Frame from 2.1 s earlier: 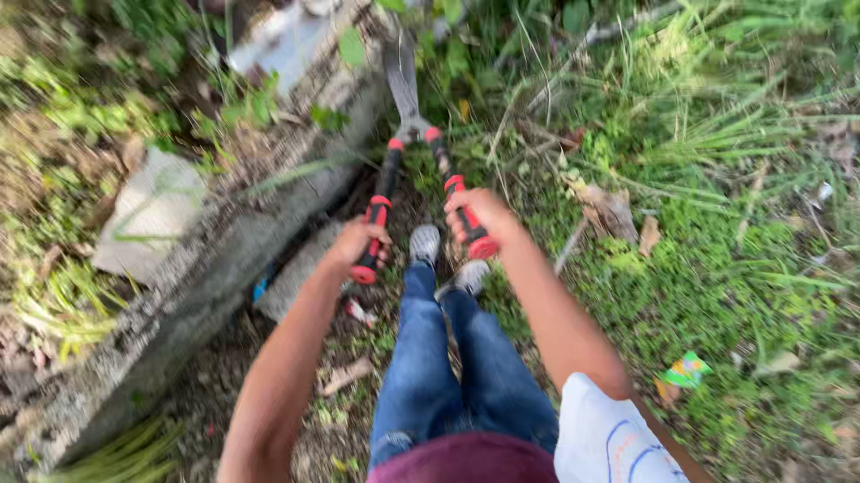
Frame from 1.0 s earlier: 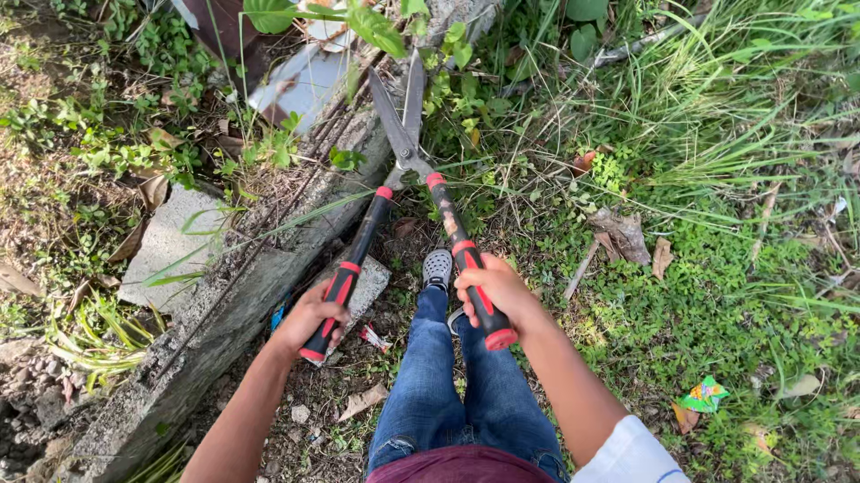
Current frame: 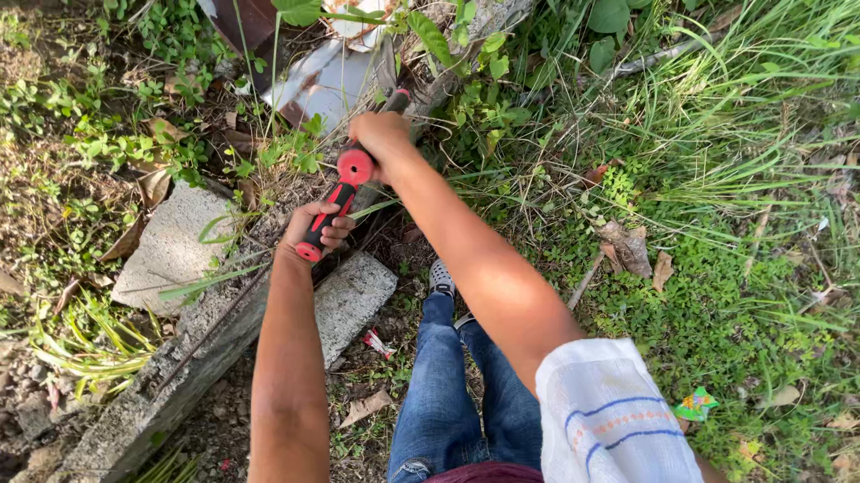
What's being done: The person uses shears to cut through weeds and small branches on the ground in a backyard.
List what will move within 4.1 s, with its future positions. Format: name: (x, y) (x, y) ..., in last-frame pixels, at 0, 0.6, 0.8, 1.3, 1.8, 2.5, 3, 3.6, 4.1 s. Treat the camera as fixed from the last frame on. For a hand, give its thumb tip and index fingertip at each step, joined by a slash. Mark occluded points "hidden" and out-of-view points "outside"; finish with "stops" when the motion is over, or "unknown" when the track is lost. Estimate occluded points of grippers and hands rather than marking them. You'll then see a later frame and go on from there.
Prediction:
red and black hedge shears: (395, 102) (389, 78) (454, 107) (473, 209) (494, 194) (495, 156) (546, 127) (546, 95) (587, 201)
left hand: (333, 206)/(340, 207) (360, 208)/(367, 206) (401, 251)/(405, 222) (392, 284)/(385, 274) (398, 266)/(399, 253) (454, 233)/(447, 228) (476, 204)/(469, 193) (505, 138)/(499, 131) (502, 248)/(500, 234)
right hand: (355, 128)/(361, 132) (376, 173)/(385, 175) (451, 239)/(458, 220) (539, 294)/(536, 289) (546, 295)/(541, 285) (501, 234)/(502, 242) (565, 223)/(564, 217) (542, 143)/(539, 148) (574, 292)/(575, 288)

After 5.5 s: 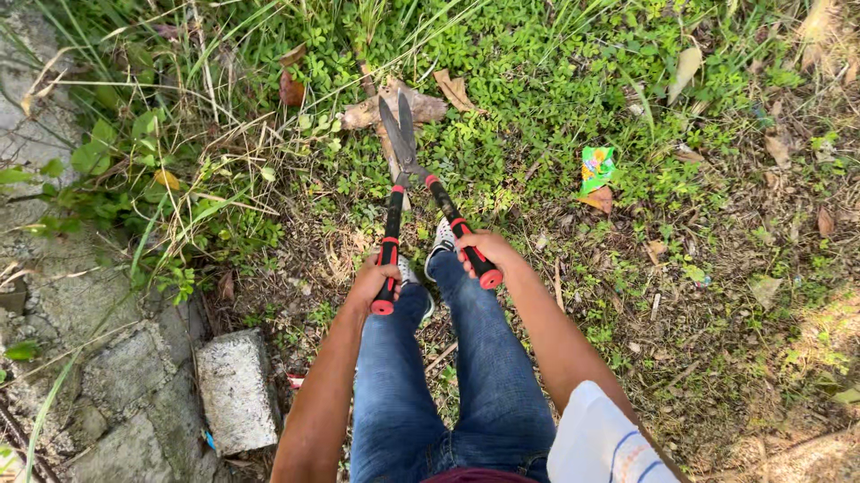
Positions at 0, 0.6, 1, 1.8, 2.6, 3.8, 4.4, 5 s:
red and black hedge shears: (410, 170) (394, 195) (392, 206) (298, 258) (304, 244) (300, 241) (307, 241) (366, 136)
bunch of cut grass and weeds: hidden hidden hidden hidden (299, 172) (299, 172) (299, 172) (335, 169)
left hand: (398, 274)/(389, 260) (391, 277)/(390, 279) (401, 280)/(394, 274) (329, 328)/(322, 322) (343, 296)/(333, 290) (343, 287)/(333, 282) (350, 281)/(342, 277) (357, 157)/(345, 148)
right hand: (459, 243)/(461, 244) (438, 252)/(442, 255) (443, 253)/(446, 254) (371, 255)/(367, 251) (369, 248)/(368, 243) (361, 258)/(358, 251) (361, 255)/(359, 249) (394, 159)/(394, 153)

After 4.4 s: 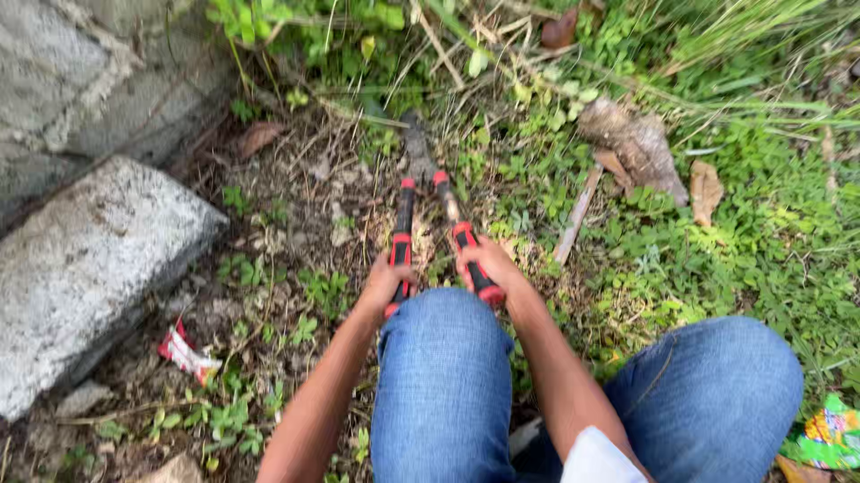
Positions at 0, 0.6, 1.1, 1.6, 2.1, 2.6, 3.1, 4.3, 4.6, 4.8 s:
red and black hedge shears: (421, 166) (712, 72) (587, 150) (397, 157) (320, 190) (196, 207) (286, 131) (294, 202) (303, 112) (345, 121)
bunch of cut grass and weeds: (524, 70) (590, 93) (664, 119) (621, 114) stops
left hand: (411, 273)/(403, 258) (645, 101)/(637, 80) (515, 229)/(513, 218) (383, 279)/(370, 262) (316, 343)/(301, 320) (222, 329)/(207, 324) (308, 264)/(297, 254) (250, 362)/(241, 334) (322, 265)/(292, 236) (278, 282)/(268, 250)
right hand: (462, 252)/(463, 244) (714, 137)/(712, 134) (574, 242)/(572, 244) (466, 243)/(470, 240) (449, 269)/(432, 254) (359, 259)/(339, 258) (401, 231)/(390, 219) (423, 286)/(411, 267) (376, 258)/(373, 239) (452, 246)/(443, 228)

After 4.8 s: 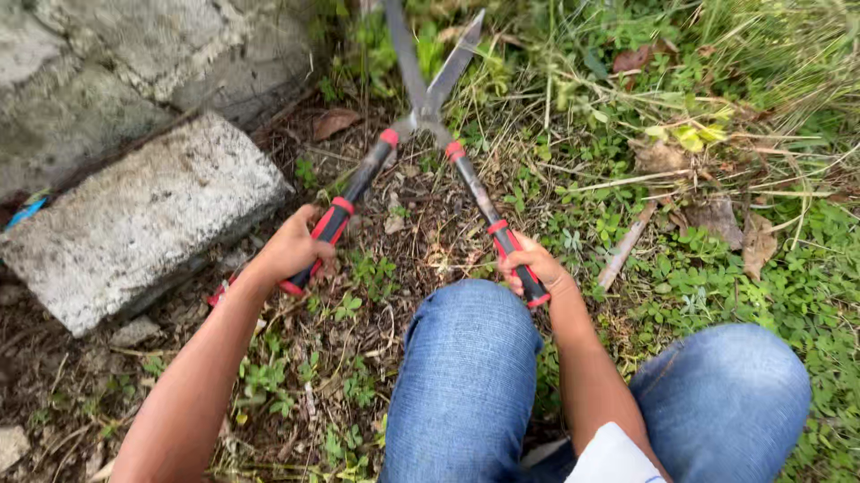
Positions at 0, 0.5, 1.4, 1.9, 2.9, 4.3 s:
red and black hedge shears: (425, 121) (428, 156) (465, 114) (478, 155) (644, 129) (449, 25)
bunch of cut grass and weeds: (692, 140) (692, 140) (692, 140) (692, 140) (774, 176) (691, 168)
left hand: (336, 258)/(331, 226) (375, 276)/(371, 253) (417, 200)/(409, 203) (462, 227)/(459, 229) (559, 191)/(552, 194) (417, 109)/(411, 108)
right hand: (499, 255)/(491, 238) (491, 261)/(487, 248) (489, 184)/(491, 186) (494, 219)/(494, 232) (589, 201)/(584, 208) (479, 108)/(477, 106)

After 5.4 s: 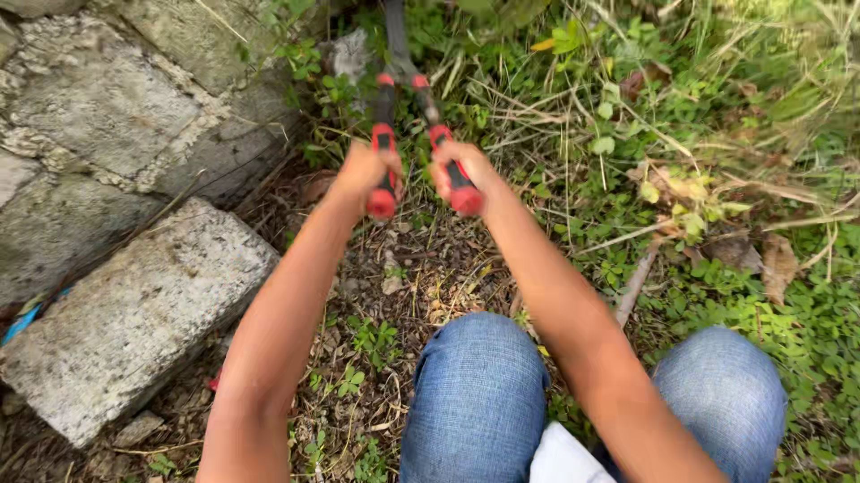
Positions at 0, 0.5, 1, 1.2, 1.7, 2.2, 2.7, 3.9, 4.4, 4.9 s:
red and black hedge shears: (400, 70) (485, 185) (509, 206) (511, 199) (498, 206) (474, 208) (519, 215) (543, 193) (714, 154) (804, 203)
bunch of cut grass and weeds: (688, 195) (688, 195) (688, 195) (688, 195) (688, 195) (688, 195) (688, 195) (688, 195) (743, 145) (848, 175)
left hand: (400, 167)/(393, 158) (466, 286)/(463, 284) (436, 314)/(429, 300) (435, 285)/(429, 275) (487, 287)/(487, 290) (459, 295)/(451, 298) (422, 300)/(414, 299) (515, 276)/(511, 277) (594, 263)/(588, 257) (662, 273)/(655, 266)
right hand: (437, 155)/(444, 165) (516, 280)/(517, 278) (588, 302)/(579, 291) (574, 283)/(567, 281) (512, 290)/(508, 291) (492, 292)/(493, 295) (587, 331)/(584, 320) (541, 277)/(542, 286) (628, 275)/(629, 270) (691, 296)/(680, 300)

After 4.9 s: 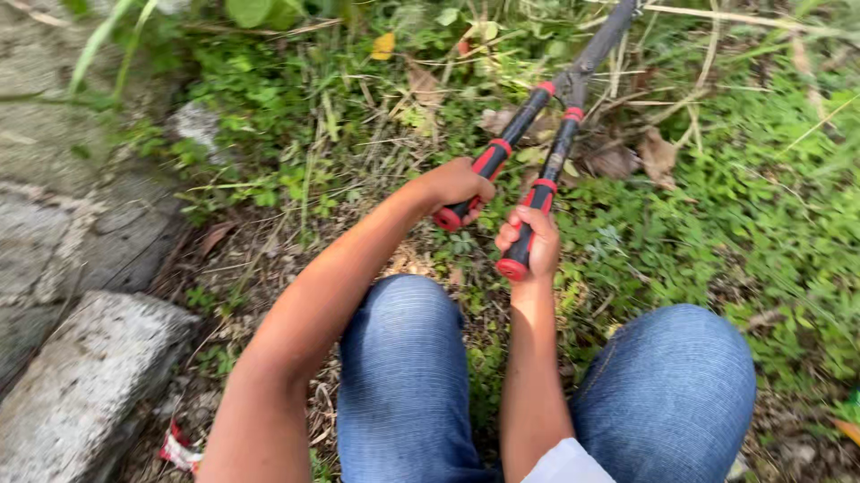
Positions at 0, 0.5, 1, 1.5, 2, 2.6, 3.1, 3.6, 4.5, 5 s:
red and black hedge shears: (571, 87) (807, 127) (603, 171) (855, 93) outside (620, 79) (550, 121) (739, 217) (503, 167) (582, 174)
chunk of wood with bark: (578, 148) (578, 148) (578, 148) (578, 148) (578, 148) (578, 148) (577, 108) (677, 83) stops
pale wooden stick: (525, 218) (525, 218) (525, 218) (525, 218) (525, 218) (525, 218) (525, 218) (525, 218) (525, 218) (614, 166)
bunch of cut grass and weeds: (638, 47) (670, 70) (704, 95) outside outside outside (678, 81) (854, 112) stops
left hand: (492, 197)/(487, 193) (613, 212)/(613, 196) (516, 222)/(510, 221) (637, 186)/(638, 168) (740, 238)/(726, 230) (506, 214)/(504, 206) (509, 227)/(503, 232) (626, 251)/(619, 250) (438, 243)/(434, 241) (530, 244)/(527, 245)
right hand: (526, 207)/(523, 215) (646, 239)/(650, 236) (552, 234)/(549, 237) (665, 219)/(669, 214) (704, 273)/(694, 275) (555, 223)/(567, 212) (544, 220)/(548, 221) (669, 269)/(667, 273) (468, 254)/(471, 255) (567, 243)/(566, 247)

